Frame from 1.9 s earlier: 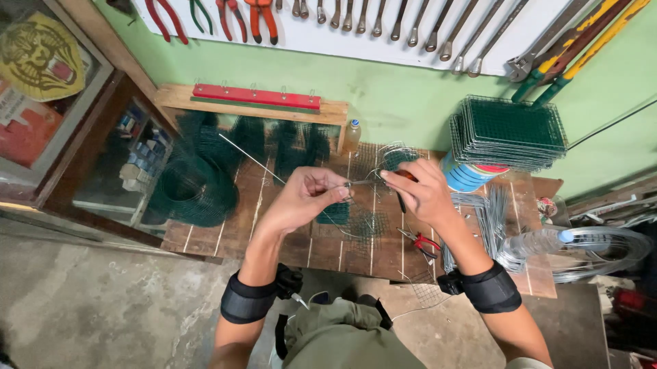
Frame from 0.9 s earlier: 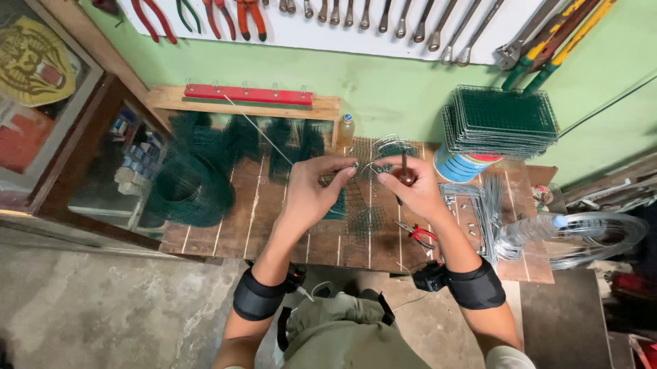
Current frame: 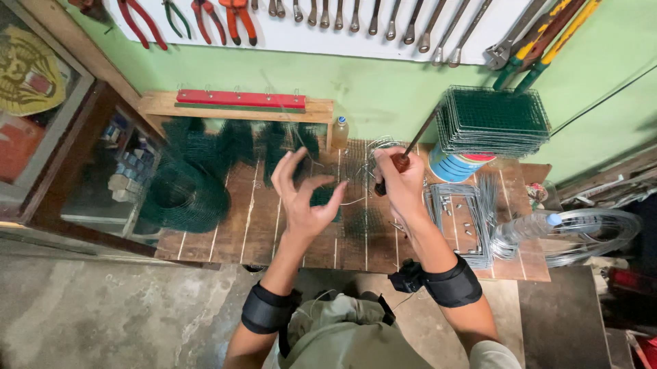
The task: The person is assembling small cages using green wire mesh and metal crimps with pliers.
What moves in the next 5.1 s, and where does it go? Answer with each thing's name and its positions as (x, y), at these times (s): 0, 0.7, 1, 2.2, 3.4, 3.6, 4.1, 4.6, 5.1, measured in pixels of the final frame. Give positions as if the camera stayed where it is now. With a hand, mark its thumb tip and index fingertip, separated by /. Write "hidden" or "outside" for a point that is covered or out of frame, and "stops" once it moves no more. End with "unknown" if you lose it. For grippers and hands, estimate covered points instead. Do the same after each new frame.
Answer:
wire mesh piece with bent wire frame: (326, 187) (317, 180) (317, 184) (369, 156) (391, 180) (391, 181) (399, 184) (393, 187) (390, 186)
orange and black screwdriver: (399, 163) (382, 217) stops
red-handled long-nose pliers: (412, 235) (412, 235) (412, 235) (438, 197) (634, 160) (644, 168) (652, 184) (629, 189) (542, 178)
left hand: (339, 182)/(328, 178) (316, 170)/(313, 145) (322, 175)/(310, 146) (390, 163)/(358, 113) (415, 184)/(392, 134) (415, 188)/(394, 135) (421, 194)/(399, 137) (416, 198)/(390, 141) (411, 192)/(378, 138)
right hand: (378, 154)/(376, 160) (384, 213)/(379, 208) (381, 232)/(385, 217) (415, 208)/(416, 205) (442, 173)/(442, 154) (447, 180)/(447, 152) (460, 185)/(457, 170) (454, 184)/(452, 166) (446, 183)/(442, 170)

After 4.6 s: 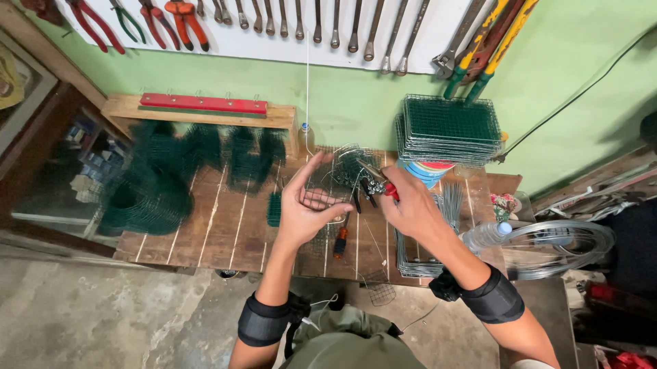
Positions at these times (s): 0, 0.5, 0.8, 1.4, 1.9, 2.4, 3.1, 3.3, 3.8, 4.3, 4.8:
wire mesh piece with bent wire frame: (323, 197) (322, 195) (319, 193) (317, 178) (297, 172) (284, 162) (259, 178) (257, 178) (259, 183) (250, 186) (253, 190)
orange and black screwdriver: (342, 234) (342, 234) (342, 234) (342, 234) (344, 229) (339, 235) (264, 143) (222, 133) (195, 129) (195, 136) (111, 130)
red-handled long-nose pliers: (386, 187) (392, 184) (380, 201) (372, 234) (368, 235) (362, 236) stops
left hand: (347, 207)/(320, 151) (343, 202)/(309, 149) (324, 184)/(311, 156) (321, 170)/(292, 143) (295, 158)/(268, 143) (280, 152)/(257, 130) (255, 160)/(237, 130) (255, 162)/(236, 129) (255, 168)/(239, 135) (246, 172)/(234, 138) (245, 168)/(239, 143)
right hand: (386, 194)/(384, 176) (389, 193)/(384, 181) (378, 207)/(377, 199) (367, 249)/(381, 235) (345, 234)/(346, 217) (340, 258)/(348, 237) (345, 174)/(343, 151) (330, 173)/(322, 150) (320, 170)/(309, 147) (314, 171)/(303, 149) (291, 177)/(278, 149)

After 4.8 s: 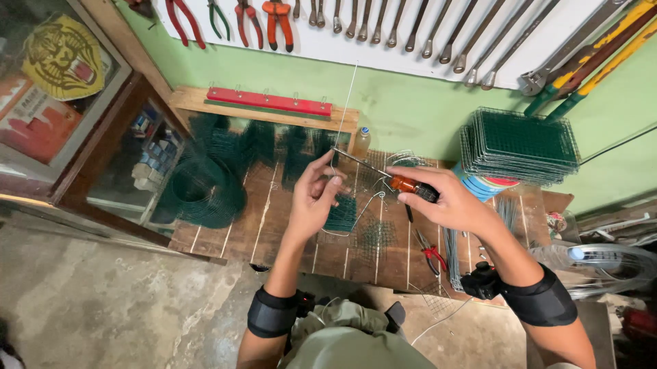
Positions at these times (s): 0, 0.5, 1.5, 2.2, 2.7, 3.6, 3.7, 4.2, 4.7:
wire mesh piece with bent wire frame: (342, 202) (337, 200) (334, 207) (332, 208) (333, 196) (330, 205) stops
orange and black screwdriver: (401, 184) (412, 198) (405, 209) (406, 195) (399, 184) (389, 190) (390, 192) (395, 200) (398, 210)
left hand: (337, 180)/(331, 152) (335, 177)/(332, 157) (326, 170)/(328, 162) (326, 169)/(329, 162) (328, 169)/(331, 165) (317, 169)/(321, 160) (317, 170)/(321, 161) (315, 172)/(317, 163) (318, 176)/(322, 169)
right hand: (400, 198)/(387, 167) (405, 196)/(392, 170) (395, 204)/(382, 181) (392, 208)/(377, 182) (396, 207)/(379, 188) (396, 200)/(377, 184) (395, 201)/(377, 184) (396, 204)/(377, 187) (389, 213)/(374, 189)

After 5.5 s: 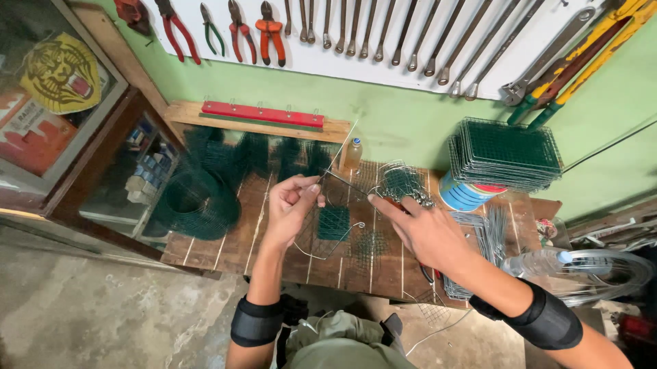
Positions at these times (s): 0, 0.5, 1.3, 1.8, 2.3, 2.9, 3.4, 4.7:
wire mesh piece with bent wire frame: (321, 225) (316, 233) (320, 227) (305, 235) (317, 230) (311, 230) (307, 208) (297, 218)
orange and black screwdriver: (388, 204) (385, 202) (384, 194) (397, 203) (376, 177) (370, 190) (389, 165) (392, 213)
left hand: (317, 188)/(320, 183) (316, 186)/(320, 179) (311, 180)/(315, 172) (305, 187)/(309, 177) (337, 199)/(343, 194) (334, 199)/(340, 199) (328, 206)/(328, 188) (343, 187)/(345, 178)
right hand: (393, 223)/(374, 195) (408, 219)/(384, 203) (408, 207)/(352, 196) (408, 219)/(387, 177) (355, 198)/(360, 183) (350, 203)/(361, 191) (364, 180)/(379, 169) (386, 226)/(389, 203)

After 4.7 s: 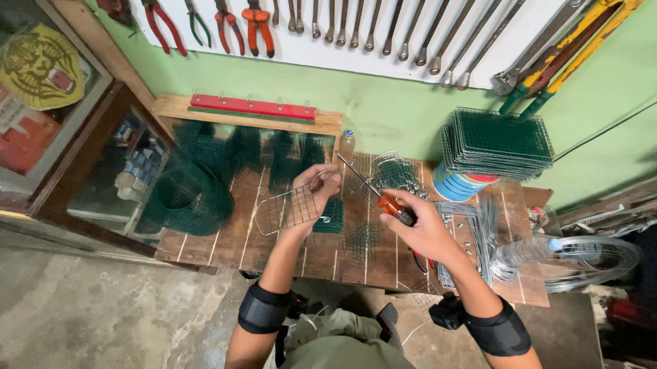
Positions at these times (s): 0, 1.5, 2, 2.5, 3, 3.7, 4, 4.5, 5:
orange and black screwdriver: (388, 204) (390, 189) (384, 199) (378, 207) (367, 212) (370, 166) (374, 163) (376, 166) (383, 175)
left hand: (338, 177)/(340, 169) (329, 166)/(331, 160) (326, 165)/(328, 159) (325, 166)/(325, 161) (320, 161)/(319, 154) (342, 183)/(343, 171) (343, 184)/(343, 174) (342, 180)/(343, 175) (328, 170)/(326, 159)
right hand: (382, 217)/(384, 193) (405, 211)/(374, 181) (386, 210)/(373, 185) (377, 226)/(366, 191) (370, 227)/(359, 194) (350, 183)/(354, 172) (350, 184)/(361, 169) (352, 185)/(363, 169) (367, 185)/(373, 176)

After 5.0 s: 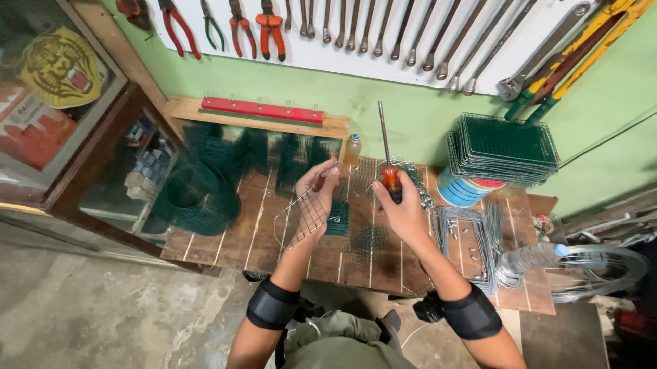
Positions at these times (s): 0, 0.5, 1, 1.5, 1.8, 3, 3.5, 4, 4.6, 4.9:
wire mesh piece with bent wire frame: (304, 217) (302, 217) (302, 221) (300, 223) (301, 224) (287, 204) (296, 209) (326, 224) (329, 218) (328, 215)
orange and black screwdriver: (390, 177) (381, 218) (382, 218) (381, 217) (381, 217) (382, 196) (408, 179) (410, 177) (417, 190) (398, 232)
left hand: (336, 171)/(335, 161) (330, 166)/(331, 161) (331, 169)/(333, 161) (331, 172)/(333, 164) (332, 173)/(335, 166) (329, 174)/(332, 167) (349, 191)/(352, 187) (376, 201)/(371, 195) (374, 194)/(372, 188) (374, 196)/(372, 193)
right hand: (374, 186)/(380, 178) (386, 229)/(377, 203) (393, 220)/(376, 202) (392, 217)/(374, 201) (391, 217)/(373, 199) (408, 229)/(373, 185) (383, 197)/(395, 188) (383, 197)/(397, 184) (406, 194)/(409, 193) (392, 238)/(393, 237)

